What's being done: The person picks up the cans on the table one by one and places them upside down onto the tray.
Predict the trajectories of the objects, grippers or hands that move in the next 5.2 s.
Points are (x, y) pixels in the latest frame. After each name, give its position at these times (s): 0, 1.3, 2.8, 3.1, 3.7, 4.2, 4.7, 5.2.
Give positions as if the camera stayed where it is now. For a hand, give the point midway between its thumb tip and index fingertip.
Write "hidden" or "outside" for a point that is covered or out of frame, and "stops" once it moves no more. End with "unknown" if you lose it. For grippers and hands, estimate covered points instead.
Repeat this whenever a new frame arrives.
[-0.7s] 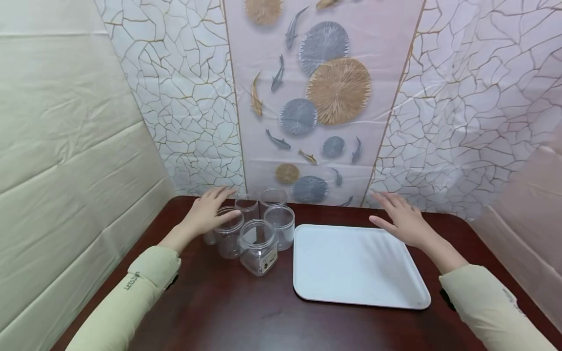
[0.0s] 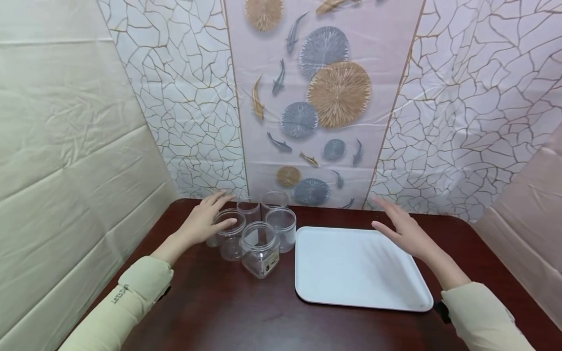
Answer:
tall slim clear plastic jar: (212, 237) (212, 237) (212, 224) (213, 224) (209, 222) (206, 217) (205, 211) (207, 200)
left hand: (242, 207) (222, 215) (222, 220) (221, 221) (216, 220) (212, 215) (209, 207) (208, 197)
right hand: (376, 210) (366, 222) (361, 224) (360, 225) (360, 226) (359, 226) (362, 223) (369, 218)

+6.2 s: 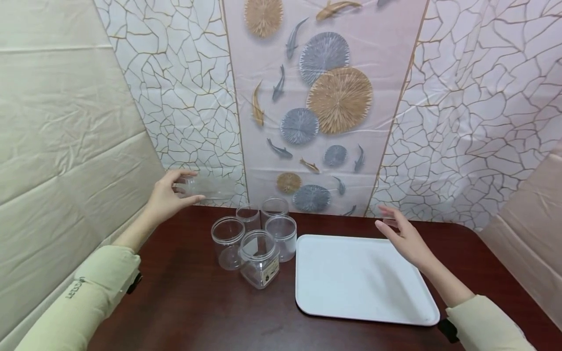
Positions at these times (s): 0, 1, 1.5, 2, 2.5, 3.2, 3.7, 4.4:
tall slim clear plastic jar: (205, 188) (256, 209) (272, 218) (292, 226) (301, 232) (318, 228) (318, 229) (324, 229)
left hand: (207, 185) (248, 206) (264, 216) (284, 225) (293, 228) (307, 226) (307, 227) (294, 226)
right hand: (383, 214) (363, 218) (355, 221) (345, 216) (339, 215) (334, 218) (333, 225) (338, 222)

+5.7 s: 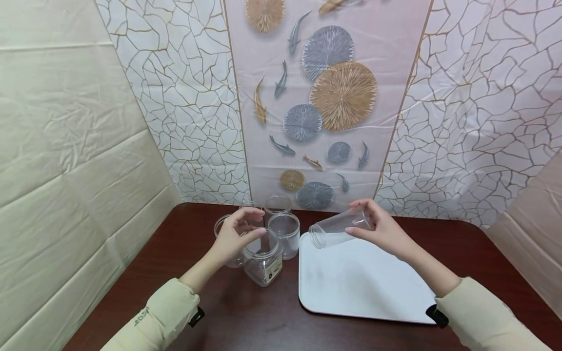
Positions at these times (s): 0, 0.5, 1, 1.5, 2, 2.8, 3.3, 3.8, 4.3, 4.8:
tall slim clear plastic jar: (341, 227) (352, 223) (362, 222) (374, 226) (384, 230) (395, 234) stops
left hand: (270, 221) (260, 224) (255, 231) (246, 233) (243, 238) (242, 244) (241, 244) (244, 245) (249, 247) (262, 245)
right hand: (352, 217) (360, 214) (366, 213) (375, 216) (383, 220) (391, 225) (392, 226) (394, 227) (391, 225) (390, 221)

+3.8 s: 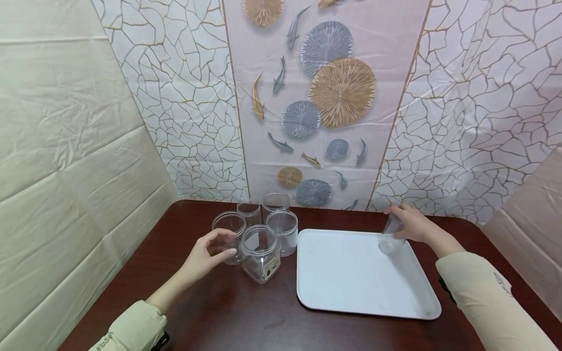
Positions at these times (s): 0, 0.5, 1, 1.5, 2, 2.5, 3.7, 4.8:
square clear plastic jar with label: (261, 254) (261, 254) (261, 254) (261, 254) (261, 254) (261, 254) (262, 253) (279, 229)
left hand: (242, 242) (247, 244) (260, 243) (269, 242) (280, 238) (280, 245) (274, 245) (281, 220)
right hand: (392, 225) (389, 223) (388, 219) (377, 215) (361, 219) (351, 225) unknown

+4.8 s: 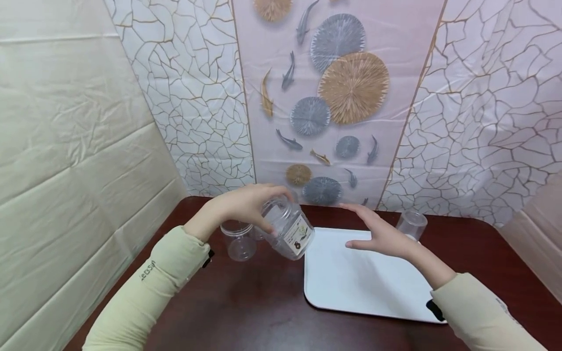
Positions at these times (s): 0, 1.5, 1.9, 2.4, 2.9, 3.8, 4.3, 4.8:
square clear plastic jar with label: (286, 228) (297, 176) (304, 182) (318, 198) (323, 205) (327, 208) (333, 211) (347, 213)
left hand: (289, 218) (278, 178) (285, 184) (297, 197) (302, 204) (305, 208) (303, 211) (290, 214)
right hand: (347, 223) (357, 192) (353, 187) (354, 188) (353, 192) (355, 195) (361, 196) (373, 197)

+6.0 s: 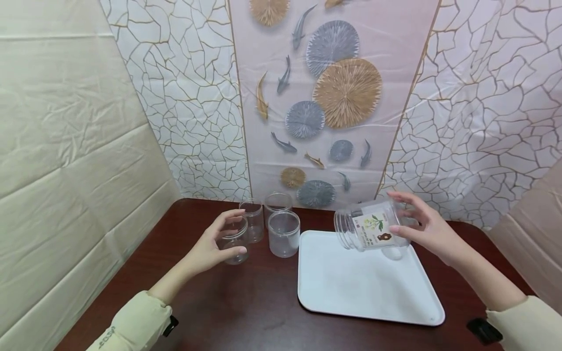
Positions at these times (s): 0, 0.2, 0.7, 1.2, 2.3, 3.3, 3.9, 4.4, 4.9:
square clear plastic jar with label: (371, 226) (373, 230) (388, 239) (402, 250) (409, 261) (415, 271) (419, 275) stops
left hand: (251, 229) (247, 230) (243, 232) (241, 233) (238, 234) (235, 236) (234, 233) stops
right hand: (393, 208) (394, 212) (403, 220) (407, 232) (409, 242) (406, 251) (412, 255) stops

